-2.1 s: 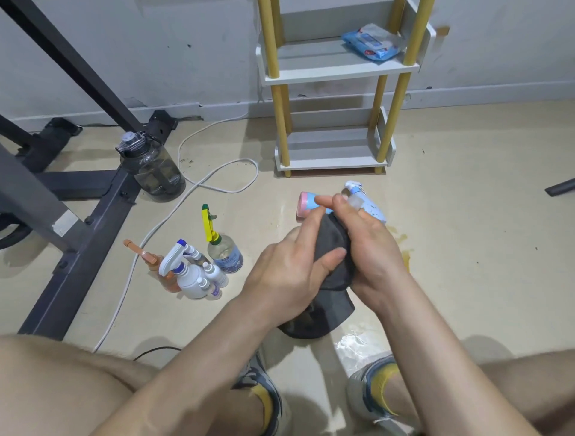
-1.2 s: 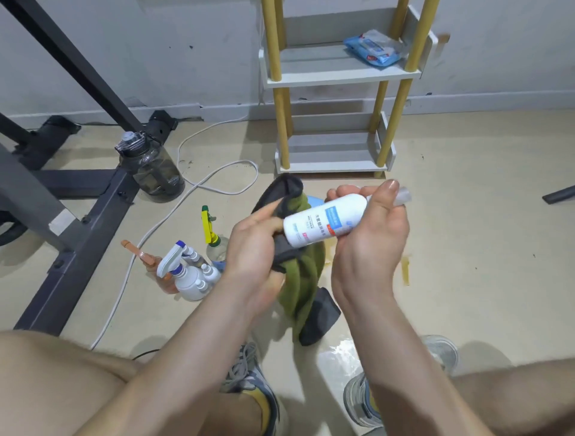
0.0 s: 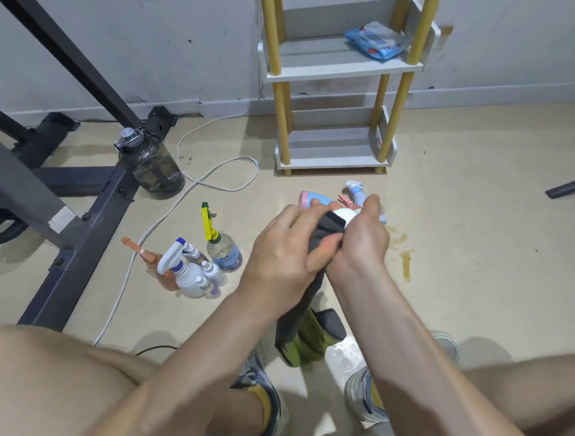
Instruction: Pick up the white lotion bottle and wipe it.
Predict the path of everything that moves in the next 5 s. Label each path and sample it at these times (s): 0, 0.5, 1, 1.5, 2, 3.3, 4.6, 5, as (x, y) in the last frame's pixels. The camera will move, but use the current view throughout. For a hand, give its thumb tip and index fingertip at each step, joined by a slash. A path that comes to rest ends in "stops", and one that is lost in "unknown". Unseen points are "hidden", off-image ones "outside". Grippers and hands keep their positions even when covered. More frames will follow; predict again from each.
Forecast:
small white lotion bottle: (343, 218) (298, 190) (251, 202) (305, 245) (309, 226) (284, 212) (273, 233) (271, 231)
green and dark gray cloth: (305, 301) (317, 289) (352, 299) (314, 304) (318, 287) (314, 271) (330, 296) (334, 280)
left hand: (338, 234)/(333, 213) (325, 205)/(321, 206) (247, 167)/(256, 174) (291, 181)/(310, 200) (322, 211)/(311, 201) (265, 183)/(274, 193) (264, 209)/(267, 229) (268, 199)/(269, 225)
right hand: (364, 188)/(342, 198) (302, 201)/(323, 165) (330, 250)/(335, 259) (308, 194)/(293, 174) (329, 211)/(316, 218) (317, 188)/(300, 203) (302, 243)/(302, 208) (308, 235)/(328, 240)

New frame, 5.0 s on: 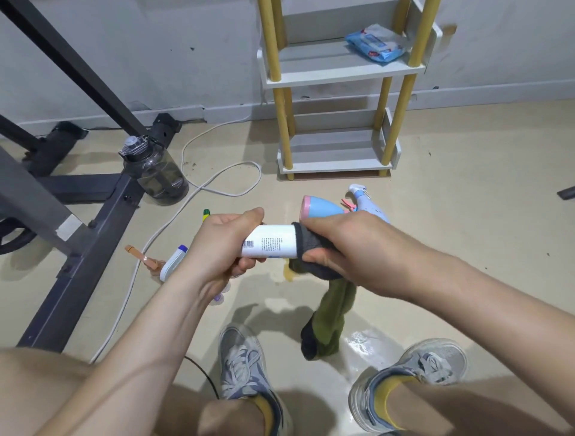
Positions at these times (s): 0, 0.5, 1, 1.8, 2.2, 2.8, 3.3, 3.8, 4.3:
small white lotion bottle: (268, 242) (276, 243) (268, 241) (293, 245) (297, 257) (301, 202) (297, 199) (315, 256) (306, 237)
green and dark gray cloth: (331, 292) (331, 290) (312, 301) (324, 314) (321, 309) (318, 260) (316, 311) (314, 305) (318, 292)
left hand: (264, 209)/(266, 236) (280, 208)/(271, 247) (267, 207)/(270, 226) (307, 232)/(301, 242) (305, 229)/(290, 256) (288, 220)/(280, 209) (309, 238)/(304, 220) (300, 229)/(283, 174) (284, 227)/(287, 220)
right hand: (304, 246)/(325, 252) (314, 241)/(325, 250) (286, 262)/(289, 238) (306, 264)/(297, 238) (275, 274)/(288, 265) (339, 195)/(326, 189) (293, 188)/(320, 163) (303, 271)/(286, 236) (332, 205)/(336, 198)

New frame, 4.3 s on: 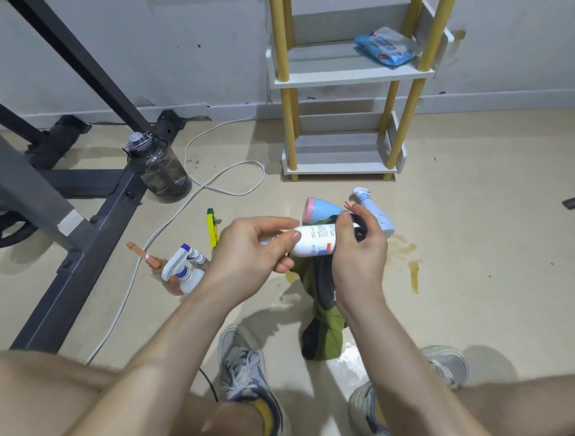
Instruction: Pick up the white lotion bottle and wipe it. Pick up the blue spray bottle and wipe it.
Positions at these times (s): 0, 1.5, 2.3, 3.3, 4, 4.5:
small white lotion bottle: (312, 240) (235, 283) hidden (232, 282) stops
green and dark gray cloth: (323, 297) (293, 284) (321, 256) (329, 264) (327, 255) (349, 278)
blue spray bottle with pink trigger and base: (325, 210) (325, 210) (325, 210) (313, 219) (337, 201) (349, 203)
left hand: (292, 230)/(295, 223) (231, 274)/(233, 272) (313, 215)/(316, 212) (325, 239)/(314, 233) (336, 202)/(323, 195) (352, 206)/(353, 189)
right hand: (341, 209)/(345, 202) (303, 262)/(294, 254) (346, 228)/(329, 220) (310, 227)/(320, 212) (333, 191)/(341, 178) (362, 156)/(349, 146)

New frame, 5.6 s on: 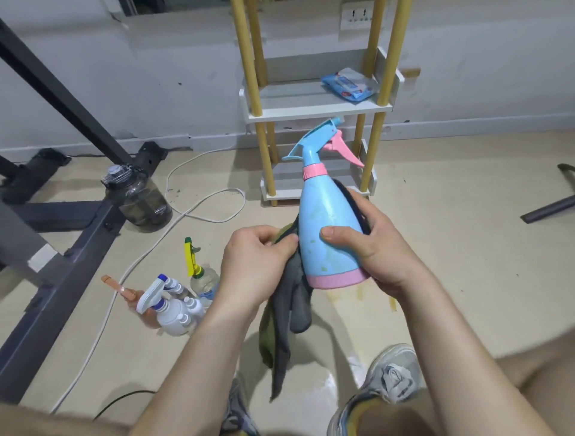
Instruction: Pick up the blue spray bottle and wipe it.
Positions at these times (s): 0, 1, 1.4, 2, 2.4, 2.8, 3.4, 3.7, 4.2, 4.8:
green and dark gray cloth: (287, 301) (290, 325) (307, 327) (307, 323) (304, 293) (302, 306) (311, 301) (323, 306) (306, 291) (280, 296)
blue spray bottle with pink trigger and base: (326, 220) (309, 253) (304, 250) (318, 230) (310, 223) (319, 222) (284, 226) (321, 237) (311, 227) (315, 272)
left hand: (298, 235)/(284, 252) (294, 208)/(308, 223) (314, 227)/(307, 243) (320, 220)/(303, 209) (310, 220)/(309, 232) (335, 223)/(315, 196) (298, 212)/(303, 221) (340, 249)/(318, 228) (305, 254)/(303, 255) (302, 235)/(310, 235)
right hand: (323, 235)/(325, 190) (311, 239)/(318, 216) (308, 248)/(305, 234) (321, 243)/(330, 224) (309, 263)/(324, 233) (324, 247)/(319, 235) (286, 285)/(311, 234) (330, 259)/(326, 246) (302, 239)/(323, 229) (288, 295)/(311, 229)

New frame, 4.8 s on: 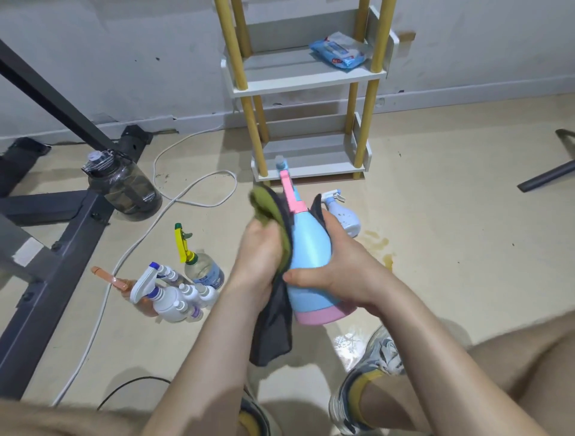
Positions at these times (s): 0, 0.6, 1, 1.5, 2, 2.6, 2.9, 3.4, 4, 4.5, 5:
green and dark gray cloth: (274, 279) (289, 268) (294, 245) (308, 314) (289, 204) (304, 327) (274, 296) (293, 331) (303, 303) (322, 299) (284, 314)
blue spray bottle with pink trigger and base: (310, 252) (331, 228) (324, 231) (304, 228) (323, 200) (296, 227) (291, 232) (304, 222) (320, 224) (324, 195) (310, 232)
left hand: (294, 214)/(303, 214) (260, 234)/(269, 220) (297, 240)/(302, 201) (278, 199)/(272, 180) (334, 232)/(324, 195) (270, 218)/(284, 206) (267, 188)/(277, 191) (287, 207)/(288, 185) (264, 217)/(289, 211) (287, 249)/(295, 235) (297, 190)/(313, 193)
right hand: (282, 277)/(304, 207) (321, 239)/(330, 223) (314, 234)/(322, 223) (313, 219)/(307, 206) (324, 222)/(311, 212) (290, 252)/(314, 205) (278, 249)/(297, 196) (296, 227)/(310, 188) (301, 226)/(312, 215) (295, 211)/(338, 177) (292, 252)/(297, 201)

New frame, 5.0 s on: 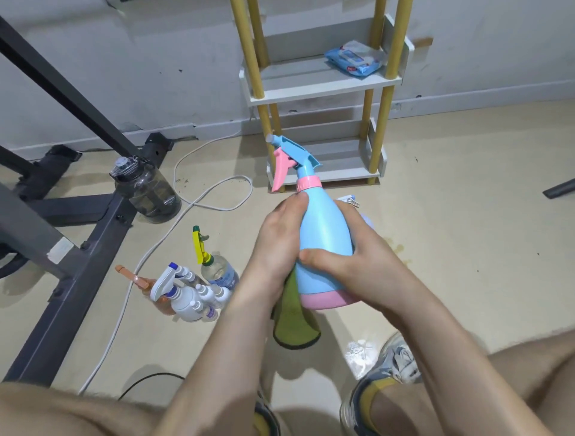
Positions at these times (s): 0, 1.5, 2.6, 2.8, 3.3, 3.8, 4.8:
green and dark gray cloth: (295, 315) (312, 250) (318, 227) (320, 257) (321, 289) (337, 277) (326, 295)
blue spray bottle with pink trigger and base: (322, 236) (290, 224) (287, 246) (291, 251) (248, 261) (305, 310) (267, 317)
left hand: (310, 196)/(324, 198) (275, 185)/(273, 189) (298, 206)/(295, 205) (290, 219)/(293, 208) (300, 245)/(301, 239) (303, 241)/(307, 240) (264, 316)/(274, 309)
right hand: (303, 255)/(309, 206) (293, 276)/(309, 230) (304, 225)/(301, 209) (332, 209)/(334, 197) (321, 203)/(311, 203) (337, 197)/(324, 195) (330, 246)/(326, 255)

